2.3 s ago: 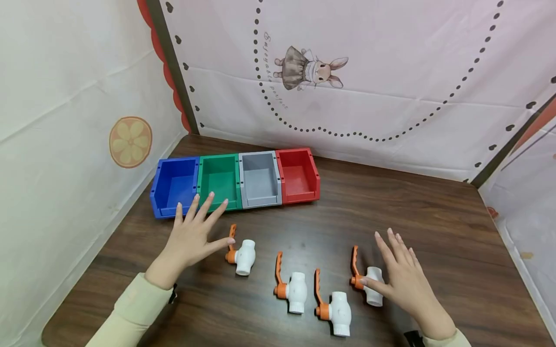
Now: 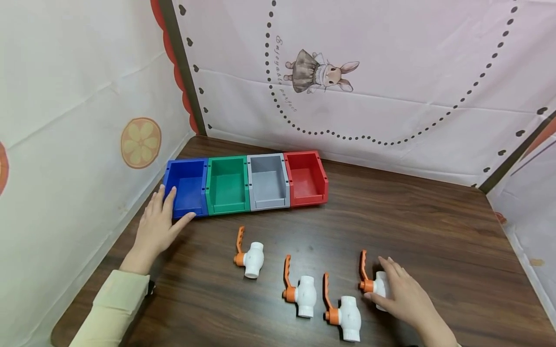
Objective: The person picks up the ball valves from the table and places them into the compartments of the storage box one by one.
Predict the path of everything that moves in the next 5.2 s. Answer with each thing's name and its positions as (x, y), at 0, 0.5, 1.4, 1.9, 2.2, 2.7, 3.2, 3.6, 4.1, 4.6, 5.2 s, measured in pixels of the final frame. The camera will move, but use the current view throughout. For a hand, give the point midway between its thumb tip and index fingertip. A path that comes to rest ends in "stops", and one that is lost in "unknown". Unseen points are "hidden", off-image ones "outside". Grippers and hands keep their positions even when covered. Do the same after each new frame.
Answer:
small white ball valve with orange handle: (377, 288) (377, 288) (377, 288) (380, 289) (380, 289) (380, 291) (379, 289) (374, 277) (361, 266) (353, 249) (348, 235)
left hand: (177, 200) (173, 194) (160, 191) stops
right hand: (369, 278) (369, 290) (374, 293) (375, 294) (376, 294) (376, 294) (374, 293) (370, 280) (357, 268) (351, 252) (344, 237)

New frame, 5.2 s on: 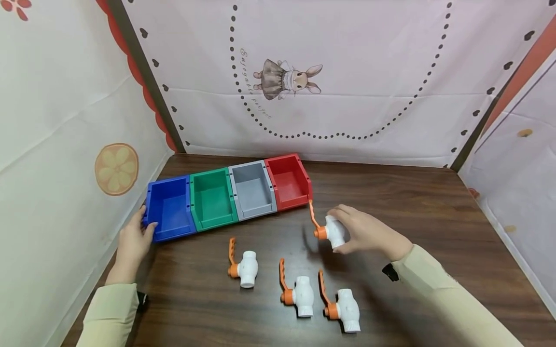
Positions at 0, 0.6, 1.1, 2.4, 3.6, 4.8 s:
small white ball valve with orange handle: (332, 231) (321, 220) (313, 212) (303, 194) (296, 185) (290, 184)
right hand: (328, 234) (317, 223) (309, 214) (299, 197) (292, 185) (286, 185)

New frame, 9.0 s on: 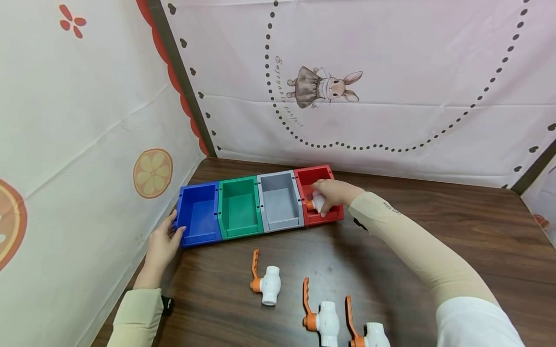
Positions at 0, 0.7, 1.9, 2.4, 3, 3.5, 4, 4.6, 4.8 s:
right hand: (311, 203) (313, 201) (310, 204) (314, 205) (318, 206) (321, 206) (328, 210) (338, 215) (339, 218)

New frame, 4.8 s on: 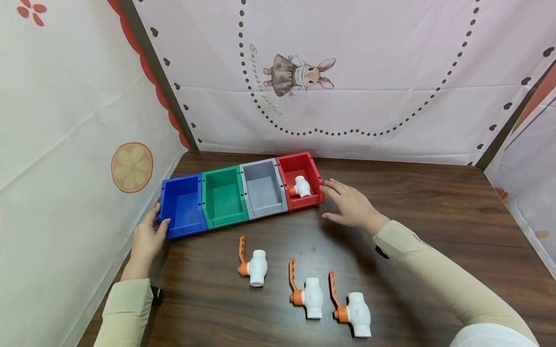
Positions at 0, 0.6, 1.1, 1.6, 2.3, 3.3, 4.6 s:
right hand: (319, 202) (326, 209) (327, 219) (325, 228) (330, 245) (343, 270) (350, 314)

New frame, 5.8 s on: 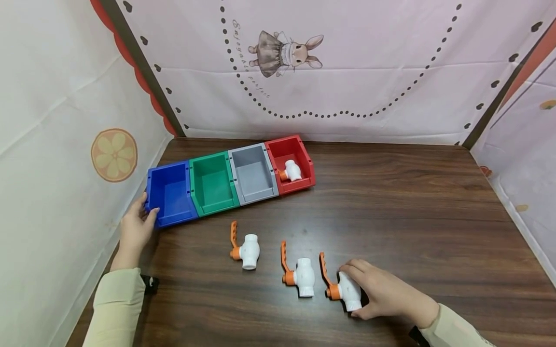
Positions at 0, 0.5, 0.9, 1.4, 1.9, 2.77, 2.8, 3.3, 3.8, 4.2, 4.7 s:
large white ball valve with orange handle: (345, 290) (345, 288) (344, 285) (345, 280) (337, 276) (326, 264) (326, 264) (322, 252) (318, 242) (312, 233) (307, 225)
right hand: (341, 294) (340, 292) (339, 288) (342, 283) (334, 279) (325, 267) (325, 266) (321, 255) (317, 245) (311, 237) (307, 229)

